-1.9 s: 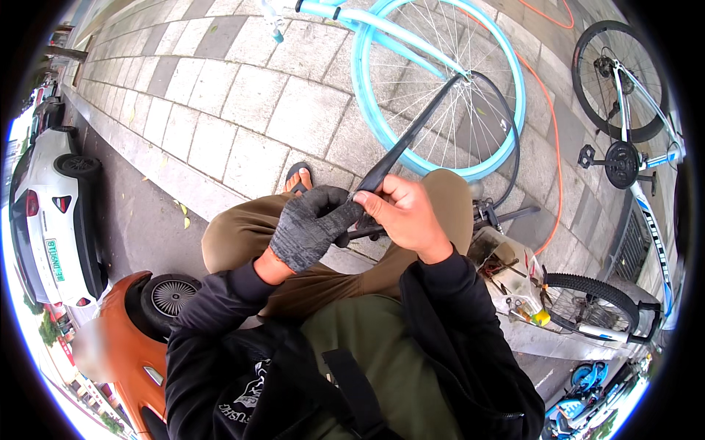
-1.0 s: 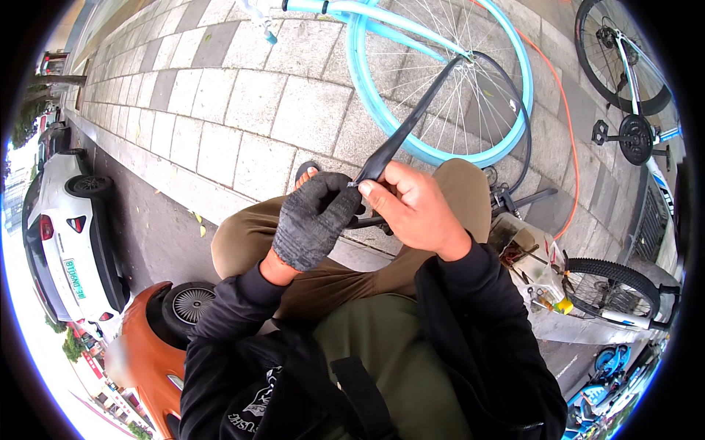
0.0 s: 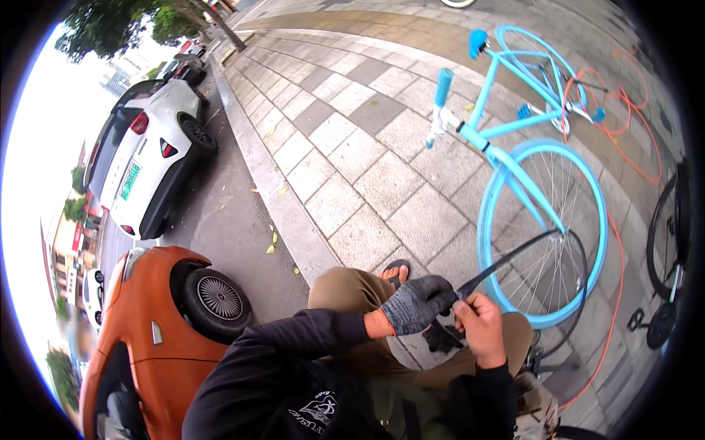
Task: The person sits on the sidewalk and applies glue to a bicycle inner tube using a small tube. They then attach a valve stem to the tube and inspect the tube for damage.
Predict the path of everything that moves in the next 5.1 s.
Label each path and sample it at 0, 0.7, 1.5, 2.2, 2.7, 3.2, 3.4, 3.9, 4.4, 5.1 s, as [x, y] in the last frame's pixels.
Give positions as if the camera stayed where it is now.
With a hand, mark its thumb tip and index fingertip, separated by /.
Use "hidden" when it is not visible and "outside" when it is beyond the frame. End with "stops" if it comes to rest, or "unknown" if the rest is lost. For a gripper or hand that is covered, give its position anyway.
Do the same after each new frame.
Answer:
black bicycle inner tube: [480, 277] [491, 280] [492, 277] [496, 275] [498, 285] [489, 288] [496, 283] [499, 283] [497, 283] [490, 282]
left hand: [445, 307]/[448, 302] [449, 309]/[456, 294] [455, 314]/[461, 297] [466, 307]/[461, 305] [464, 326]/[466, 322] [457, 318]/[459, 316] [457, 308]/[459, 309] [468, 322]/[465, 316] [465, 324]/[464, 320] [460, 319]/[454, 318]
right hand: [458, 303]/[459, 313] [462, 305]/[462, 312] [468, 303]/[467, 307] [478, 299]/[474, 305] [480, 309]/[471, 317] [476, 307]/[472, 319] [481, 305]/[475, 317] [475, 311]/[469, 316] [475, 309]/[469, 316] [465, 311]/[461, 320]

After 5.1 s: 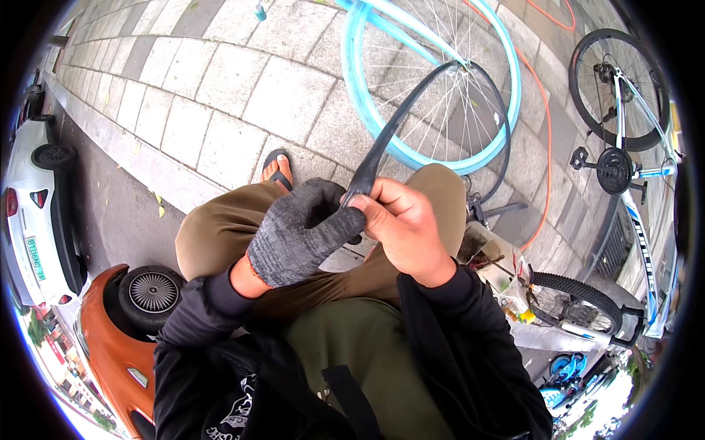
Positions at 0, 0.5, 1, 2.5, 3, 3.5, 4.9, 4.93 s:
black bicycle inner tube: [379, 147] [369, 154] [375, 145] [381, 154] [372, 154] [379, 152] [372, 132] [374, 134]
left hand: [355, 215]/[347, 214] [348, 236]/[353, 217] [353, 222]/[338, 213] [353, 219]/[342, 221] [353, 222]/[339, 216] [366, 204]/[362, 210] [349, 200]/[351, 172] [349, 198]/[351, 173]
right hand: [356, 201]/[357, 216] [353, 204]/[358, 219] [348, 205]/[361, 213] [351, 215]/[354, 223] [355, 200]/[363, 217] [375, 190]/[379, 200] [361, 175]/[371, 188] [361, 178]/[369, 190]

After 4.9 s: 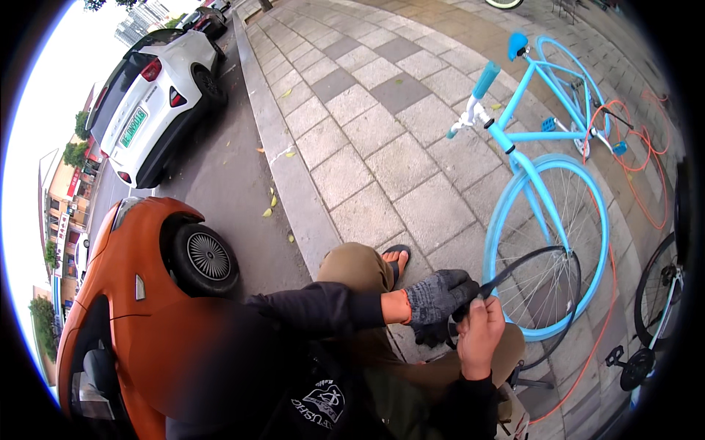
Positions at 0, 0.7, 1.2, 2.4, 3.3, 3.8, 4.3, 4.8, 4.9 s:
black bicycle inner tube: [500, 276] [532, 247] [529, 252] [518, 240] [490, 247] [512, 237] [514, 242] [502, 240] [504, 241]
left hand: [460, 308]/[471, 294] [494, 270]/[500, 264] [502, 253]/[503, 256] [486, 268]/[491, 256] [477, 260]/[488, 243] [475, 264]/[484, 247] [489, 260]/[487, 252] [477, 249]/[473, 250] [477, 251]/[476, 249]
right hand: [478, 299]/[477, 310] [504, 268]/[502, 283] [502, 267]/[500, 283] [506, 266]/[513, 261] [496, 264]/[492, 269] [510, 251]/[497, 261] [508, 252]/[495, 252] [501, 256]/[482, 255] [497, 259]/[481, 256]

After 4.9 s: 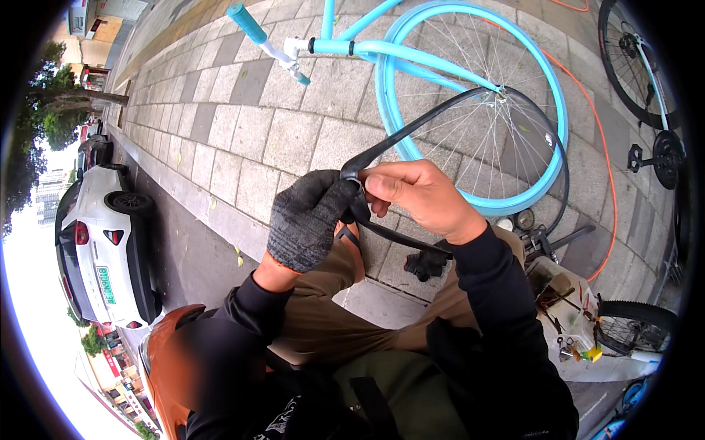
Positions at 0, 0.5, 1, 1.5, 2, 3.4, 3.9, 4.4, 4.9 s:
black bicycle inner tube: [372, 153] [380, 154] [372, 162] [362, 156] [373, 158] [373, 147] [377, 172] [372, 157] [378, 151]
left hand: [348, 189]/[352, 185] [352, 198]/[355, 167] [351, 200]/[354, 196] [335, 194]/[340, 185] [341, 191]/[349, 184] [355, 198]/[356, 182] [370, 212]/[364, 213] [370, 190]/[360, 196] [378, 188]/[369, 190]
right hand: [372, 182]/[359, 190] [371, 191]/[372, 195] [371, 191]/[372, 194] [366, 180]/[354, 191] [364, 190]/[359, 197] [365, 186]/[373, 197] [375, 199]/[371, 203] [365, 197]/[369, 194] [375, 192]/[379, 193]

